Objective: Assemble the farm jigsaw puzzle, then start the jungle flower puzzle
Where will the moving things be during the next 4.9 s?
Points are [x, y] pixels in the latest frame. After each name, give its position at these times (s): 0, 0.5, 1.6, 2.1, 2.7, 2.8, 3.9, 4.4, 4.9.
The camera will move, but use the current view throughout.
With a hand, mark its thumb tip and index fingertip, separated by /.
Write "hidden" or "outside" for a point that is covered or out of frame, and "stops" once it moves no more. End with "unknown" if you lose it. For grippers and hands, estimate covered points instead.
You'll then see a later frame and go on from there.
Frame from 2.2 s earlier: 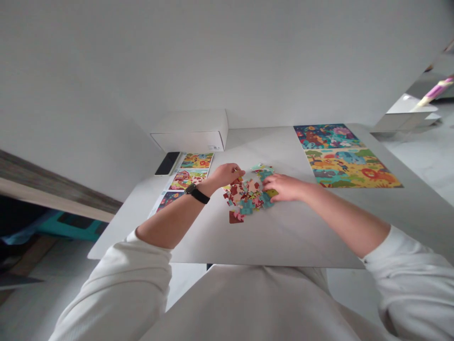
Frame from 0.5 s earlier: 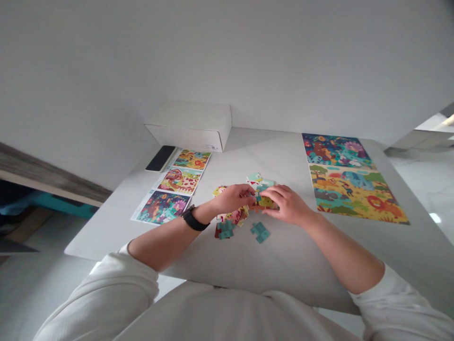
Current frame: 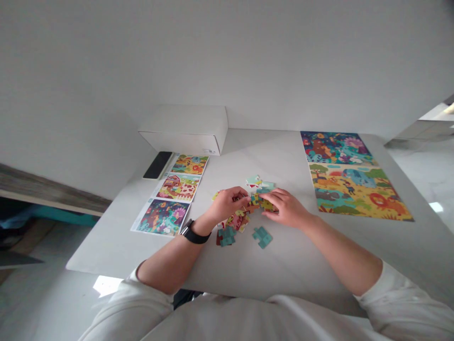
left hand: [250, 199]/[247, 200] [253, 207]/[252, 192] [243, 203]/[243, 198] [238, 223]/[241, 205] [229, 238]/[232, 222] [225, 242]/[230, 226] [247, 227]/[247, 202] [215, 207]/[222, 200] [229, 243]/[233, 213]
right hand: [262, 214]/[257, 198] [262, 195]/[263, 194] [274, 195]/[272, 193] [263, 201]/[262, 187] [268, 202]/[270, 199] [268, 203]/[273, 199] [267, 198]/[265, 194] [240, 220]/[237, 207] [266, 203]/[262, 193]

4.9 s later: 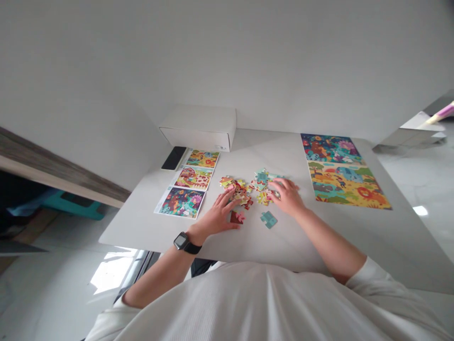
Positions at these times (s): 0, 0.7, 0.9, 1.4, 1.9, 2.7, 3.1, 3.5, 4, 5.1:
red and teal farm puzzle pieces: [250, 192] [252, 191] [254, 191] [260, 190] [260, 190] [259, 191] [260, 191] [259, 191] [258, 185] [261, 155]
left hand: [239, 225]/[243, 199] [236, 190]/[234, 180] [239, 194]/[241, 184] [254, 180]/[252, 169] [256, 169]/[255, 170] [240, 212]/[242, 203] [230, 201]/[234, 200] [246, 195]/[246, 186] [250, 200]/[253, 182] [259, 168]/[262, 152]
right hand: [270, 193]/[267, 185] [266, 184]/[268, 179] [266, 183]/[267, 180] [280, 197]/[278, 191] [282, 204]/[282, 190] [266, 226]/[264, 215] [277, 211]/[270, 208] [278, 195]/[274, 187] [267, 198]/[267, 183] [265, 166]/[267, 155]

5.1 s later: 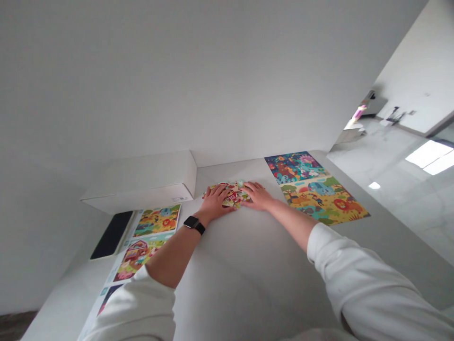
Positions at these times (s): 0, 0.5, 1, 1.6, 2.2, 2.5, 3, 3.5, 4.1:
red and teal farm puzzle pieces: [233, 194] [230, 181] [230, 178] stops
yellow safari animal jigsaw puzzle: [323, 201] [323, 201] [323, 201] [323, 201] [316, 201] [315, 201] [273, 230] [243, 238] [244, 247]
left hand: [235, 209]/[233, 189] [229, 189]/[227, 177] [233, 187]/[229, 174] [230, 180]/[227, 170] [278, 222]/[281, 212] [276, 232]/[280, 221] [231, 238]/[233, 222] [202, 226]/[202, 219] [218, 211]/[216, 215]
right hand: [241, 204]/[239, 190] [240, 187]/[238, 176] [240, 188]/[239, 172] [243, 175]/[244, 165] [336, 195]/[339, 191] [337, 198]/[341, 194] [297, 227]/[300, 220] [267, 207]/[269, 212] [252, 203]/[256, 208]

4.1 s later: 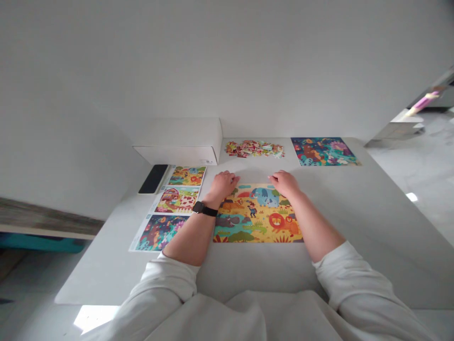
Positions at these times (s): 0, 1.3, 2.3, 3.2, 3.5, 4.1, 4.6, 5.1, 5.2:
yellow safari animal jigsaw puzzle: [255, 212] [258, 222] stops
left hand: [237, 178]/[234, 182] [240, 195]/[237, 194] [242, 181]/[240, 182] [233, 203]/[230, 198] [229, 201]/[227, 190] [219, 217]/[218, 204] [225, 211]/[222, 198] [238, 208]/[240, 203] [234, 203]/[236, 195]
right hand: [270, 177]/[273, 183] [268, 195]/[277, 195] [264, 189]/[270, 194] [264, 197]/[262, 190] [263, 191]/[262, 185] [298, 221]/[296, 212] [299, 218]/[297, 213] [290, 224]/[291, 217] [292, 223]/[292, 219]

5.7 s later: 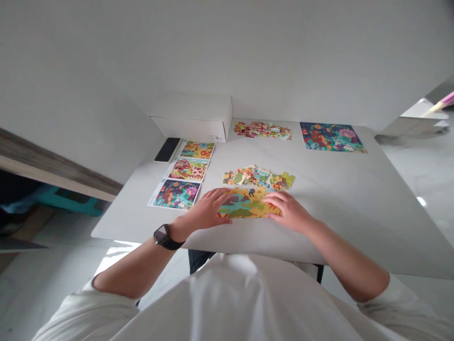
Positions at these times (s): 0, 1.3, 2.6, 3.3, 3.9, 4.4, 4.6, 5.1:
left hand: [231, 218]/[234, 196] [230, 211]/[233, 206] [227, 190]/[225, 179] [240, 200]/[235, 189] [238, 213]/[237, 199] [237, 214]/[241, 200] [234, 214]/[238, 201] [241, 201]/[239, 197]
right hand: [267, 212]/[262, 201] [263, 196]/[255, 185] [246, 201]/[240, 194] [266, 204]/[265, 193] [264, 209]/[263, 199] [267, 202]/[266, 192] [267, 200]/[265, 193] [263, 196]/[265, 196]

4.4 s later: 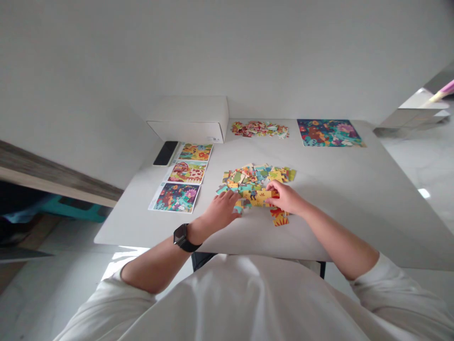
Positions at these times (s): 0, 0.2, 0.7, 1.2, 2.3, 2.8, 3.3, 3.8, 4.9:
left hand: [237, 214]/[241, 200] [235, 214]/[238, 201] [240, 200]/[239, 197] [256, 178]/[255, 172] [249, 202]/[249, 181] [260, 202]/[260, 186] [251, 180]/[247, 164] [252, 191]/[253, 178] [279, 218]/[289, 209]
right hand: [267, 200]/[266, 190] [267, 199]/[265, 192] [262, 194]/[265, 194] [265, 181]/[259, 173] [270, 188]/[273, 171] [271, 193]/[272, 182] [264, 168]/[264, 164] [260, 172]/[253, 170] [295, 210]/[290, 198]

